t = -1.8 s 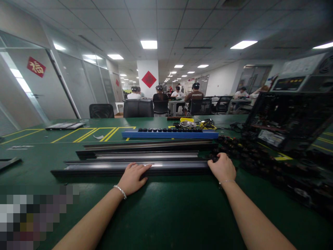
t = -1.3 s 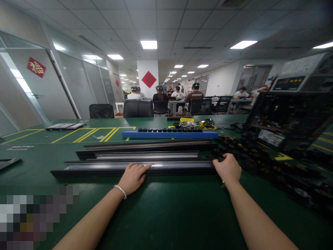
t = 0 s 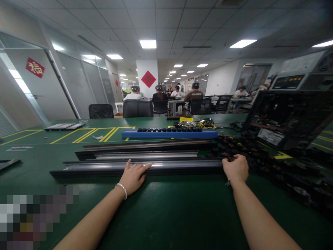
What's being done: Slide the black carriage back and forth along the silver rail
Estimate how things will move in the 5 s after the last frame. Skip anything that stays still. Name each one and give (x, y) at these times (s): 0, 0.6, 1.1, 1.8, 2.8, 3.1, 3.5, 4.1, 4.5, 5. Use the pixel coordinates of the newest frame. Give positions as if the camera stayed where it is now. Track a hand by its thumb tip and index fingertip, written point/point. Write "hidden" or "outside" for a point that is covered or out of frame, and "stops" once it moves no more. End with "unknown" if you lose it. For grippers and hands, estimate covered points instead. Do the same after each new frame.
black carriage: (231, 159) (240, 160) (248, 162) hidden hidden hidden hidden hidden hidden hidden
blue and silver rail with black carriages: (170, 135) (170, 135) (170, 135) (170, 135) (171, 132) (172, 130) (169, 134) (151, 169) (150, 170) (149, 167)
left hand: (143, 175)/(151, 165) (143, 174)/(150, 166) (144, 174)/(151, 166) (148, 163)/(153, 158) (149, 160)/(155, 154) (151, 158)/(154, 151) (153, 153)/(154, 146) (147, 174)/(150, 163) (144, 170)/(145, 159) (143, 168)/(144, 159)
right hand: (226, 158)/(233, 156) (235, 159)/(242, 158) (242, 162)/(250, 159) (175, 134)/(177, 126) (171, 133)/(171, 128) (169, 132)/(170, 126) (166, 134)/(170, 127) (149, 168)/(152, 158) (147, 173)/(151, 163) (153, 167)/(153, 154)

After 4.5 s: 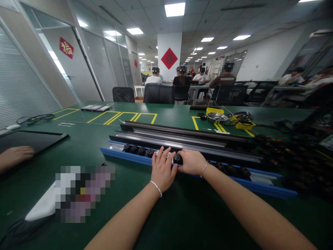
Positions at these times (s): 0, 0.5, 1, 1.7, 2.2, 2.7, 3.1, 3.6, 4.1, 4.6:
blue and silver rail with black carriages: (180, 165) (178, 163) (176, 163) (177, 163) (171, 160) stops
black carriage: (245, 172) (245, 172) (250, 167) (220, 167) (209, 166) (217, 167) (218, 166) (223, 167) (226, 168) (229, 168)
left hand: (175, 165)/(175, 154) (172, 162)/(172, 152) (186, 179)/(192, 165) (185, 178)/(190, 163) (181, 174)/(185, 160) (180, 174)/(187, 160) stops
right hand: (176, 168)/(179, 157) (184, 163)/(183, 149) (244, 167)/(243, 166) (210, 167)/(212, 159) (201, 165)/(203, 156) (199, 159)/(200, 154) (201, 160)/(202, 154) (205, 160)/(205, 156) (208, 160)/(208, 157) (211, 161)/(211, 158)

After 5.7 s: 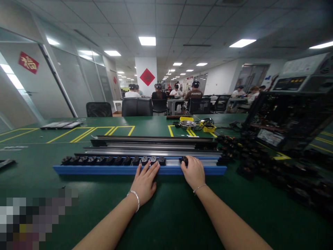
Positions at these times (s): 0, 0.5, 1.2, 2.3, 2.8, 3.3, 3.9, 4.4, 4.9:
black carriage: (185, 160) (187, 161) (188, 161) (193, 161) (193, 161) stops
right hand: (184, 162)/(185, 160) (187, 162)/(187, 160) (187, 162)/(189, 159) (190, 161)/(192, 161) (191, 161)/(193, 160) stops

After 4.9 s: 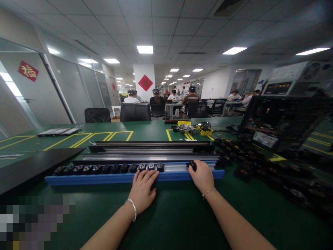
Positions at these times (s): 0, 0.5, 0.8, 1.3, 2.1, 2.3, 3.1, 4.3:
black carriage: (193, 165) (195, 165) (197, 165) (199, 165) (203, 165) (205, 165) (209, 165) (216, 165)
right hand: (191, 166)/(192, 164) (194, 166)/(195, 164) (195, 166)/(196, 164) (197, 165)/(198, 164) (201, 165)/(202, 165) (203, 165)/(203, 165) (206, 165)/(207, 164) (212, 165)/(212, 163)

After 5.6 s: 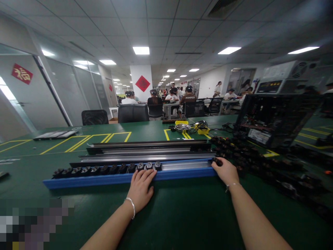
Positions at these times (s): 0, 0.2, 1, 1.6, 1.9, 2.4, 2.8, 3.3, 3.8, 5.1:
black carriage: (218, 162) (221, 162) (230, 162) (232, 165) (234, 165) hidden hidden hidden hidden hidden
black carriage: (158, 166) (158, 166) (158, 166) (158, 166) (158, 166) (158, 166) (158, 166) (160, 166) (161, 165) (167, 165)
right hand: (214, 162)/(214, 161) (216, 162)/(216, 161) (224, 161)/(227, 160) (228, 167)/(231, 165) (233, 167)/(237, 163) (179, 166)/(177, 159) (158, 169)/(160, 164) (158, 166)/(160, 164) (160, 166)/(162, 164) (166, 166)/(168, 164)

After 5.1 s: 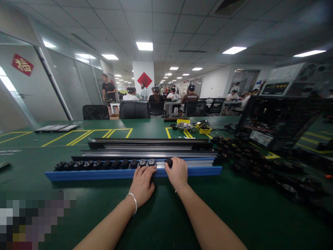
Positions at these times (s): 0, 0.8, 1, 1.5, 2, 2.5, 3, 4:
black carriage: (169, 162) (174, 163) (173, 163) (176, 163) (178, 163) (180, 162) (182, 163) (186, 162)
right hand: (168, 163)/(170, 162) (172, 162)/(174, 162) (172, 163)/(174, 162) (175, 163)/(177, 162) (177, 163)/(178, 161) (179, 163)/(181, 161) (181, 162)/(182, 161) (184, 162)/(186, 162)

